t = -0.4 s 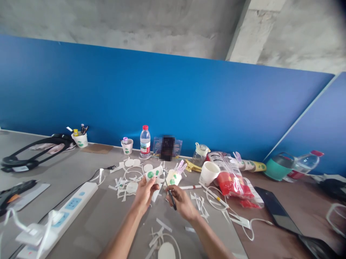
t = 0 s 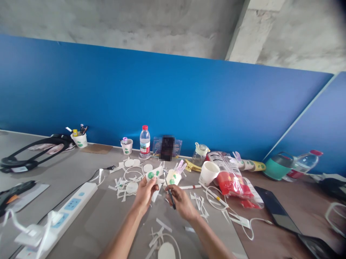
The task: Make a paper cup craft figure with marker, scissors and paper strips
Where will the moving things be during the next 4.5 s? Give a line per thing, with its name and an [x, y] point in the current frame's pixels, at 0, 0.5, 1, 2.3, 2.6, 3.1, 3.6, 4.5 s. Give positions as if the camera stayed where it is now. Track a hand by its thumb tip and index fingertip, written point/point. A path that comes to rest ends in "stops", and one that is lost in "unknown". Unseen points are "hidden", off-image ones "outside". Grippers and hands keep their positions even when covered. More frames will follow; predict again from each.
left hand: [158, 177]/[156, 178] [154, 175]/[152, 176] [150, 173]/[147, 175] [145, 173]/[143, 177] [149, 174]/[146, 181] [151, 175]/[147, 182] [150, 175]/[147, 180] [155, 176]/[151, 182]
right hand: [166, 192]/[166, 193] [166, 195]/[166, 194] [165, 198]/[165, 196] [164, 205]/[163, 201] [164, 201]/[163, 199] [164, 201]/[162, 199] [164, 201]/[162, 199] [162, 199]/[163, 198]

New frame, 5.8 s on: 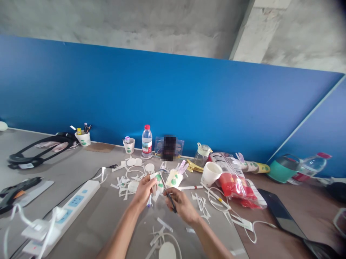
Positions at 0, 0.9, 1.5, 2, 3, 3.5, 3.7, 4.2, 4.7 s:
black-handled scissors: [169, 196] [168, 197] [161, 203] [164, 211] [162, 214] stops
paper cup figure with ears: [175, 179] [175, 179] [175, 179] [175, 179] [175, 179] [170, 183] [169, 184] [174, 187] [174, 189]
green-printed paper cutout: [157, 179] [150, 171] [149, 171] [154, 171] [183, 176] [178, 180] [178, 180] [183, 174] [184, 176]
left hand: [158, 178]/[155, 183] [148, 171]/[146, 176] [150, 174]/[146, 174] [155, 175]/[154, 177] [171, 193]/[172, 187] [166, 186]/[163, 173] [165, 186]/[163, 180] [170, 189]/[168, 191] [166, 189]/[166, 192]
right hand: [164, 198]/[165, 197] [166, 199]/[164, 196] [170, 211]/[167, 207] [169, 219]/[163, 205] [185, 179]/[186, 182] [178, 183]/[179, 187] [180, 182]/[181, 185] [187, 177]/[187, 180] unknown

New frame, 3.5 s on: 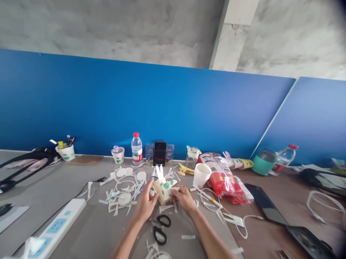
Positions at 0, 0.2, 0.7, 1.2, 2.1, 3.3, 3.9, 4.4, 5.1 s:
paper cup figure with ears: [162, 190] [162, 191] [167, 193] [167, 196] [156, 191] [159, 198] [161, 199] [160, 198] [165, 200]
green-printed paper cutout: [170, 186] [170, 186] [175, 179] [175, 181] [175, 184] hidden [177, 179] [174, 187] [174, 187]
left hand: [158, 195]/[155, 181] [157, 194]/[155, 188] [162, 197]/[161, 199] [159, 197]/[159, 200] [155, 189]/[153, 198] [160, 198]/[157, 204] [160, 201]/[155, 208] [156, 195]/[158, 198] [146, 195]/[151, 193]
right hand: [170, 189]/[171, 193] [172, 188]/[173, 191] [178, 181]/[180, 185] unknown

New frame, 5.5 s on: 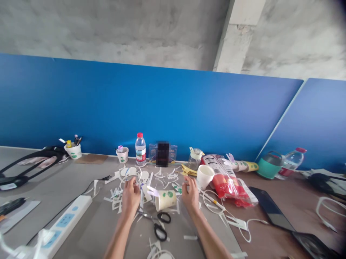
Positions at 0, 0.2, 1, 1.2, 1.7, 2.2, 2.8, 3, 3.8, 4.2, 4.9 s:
thin white tape roll: [133, 176] [131, 173] [147, 188] [149, 188] [161, 191] [175, 182] [173, 181] stops
left hand: [136, 183]/[137, 178] [136, 179]/[135, 177] [135, 187]/[135, 197] [139, 190]/[137, 199] [154, 193]/[157, 191] [164, 195]/[166, 187] [163, 196]/[165, 189] [162, 196]/[164, 189] [158, 194]/[163, 190] [155, 193]/[159, 190] [150, 190]/[154, 188]
right hand: [185, 183]/[183, 177] [185, 183]/[183, 177] [178, 191]/[174, 186] [177, 194]/[171, 191] [168, 204]/[163, 196] [173, 192]/[173, 200] [170, 196]/[165, 194] [168, 199]/[163, 195] [168, 199]/[163, 197] [168, 197]/[163, 194] [171, 196]/[165, 193]

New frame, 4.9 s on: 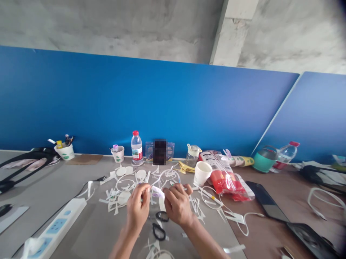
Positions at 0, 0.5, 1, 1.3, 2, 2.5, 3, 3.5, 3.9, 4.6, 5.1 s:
thin white tape roll: [169, 179] [175, 179] [167, 185] [164, 186] [168, 190] [169, 184] [171, 180] [172, 180] [172, 180] [183, 170] [179, 180]
left hand: [147, 190]/[151, 187] [149, 192]/[151, 184] [155, 192]/[157, 189] [153, 190]/[155, 189] [154, 194]/[160, 190] [155, 192]/[160, 190] [155, 194]/[159, 193] [157, 194]/[161, 195] [159, 195]/[163, 197] [143, 188]/[147, 186] [139, 184]/[147, 182]
right hand: [169, 195]/[163, 192] [172, 190]/[166, 187] [166, 197]/[160, 189] [172, 206]/[165, 198] [174, 205]/[172, 206] [167, 195]/[168, 201] [171, 196]/[167, 196] [173, 193]/[172, 199] [176, 191]/[176, 199] [184, 180]/[179, 183] [180, 181]/[175, 176]

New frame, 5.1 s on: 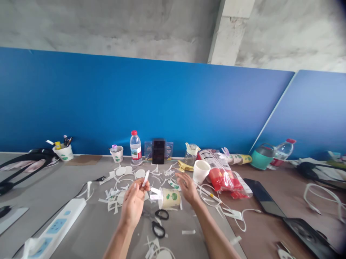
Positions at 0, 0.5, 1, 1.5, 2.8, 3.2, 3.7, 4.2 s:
paper cup figure with ears: [171, 199] [169, 193] [166, 186] [163, 188] [163, 195] [166, 197] [161, 192] [168, 185]
short white tape strip: [145, 179] [141, 177] [160, 184] [159, 183] hidden hidden hidden hidden
left hand: [138, 183]/[145, 181] [136, 184]/[141, 178] [159, 189]/[160, 186] [159, 191]/[160, 189] [161, 196]/[164, 195] [160, 196]/[163, 183] [141, 181]/[137, 175] [151, 189]/[153, 180]
right hand: [179, 179]/[174, 175] [169, 199]/[164, 183] [162, 190]/[167, 177] [161, 193]/[167, 180] [167, 193]/[163, 192] [169, 185]/[167, 188] [162, 203]/[168, 172] [174, 182]/[178, 166]

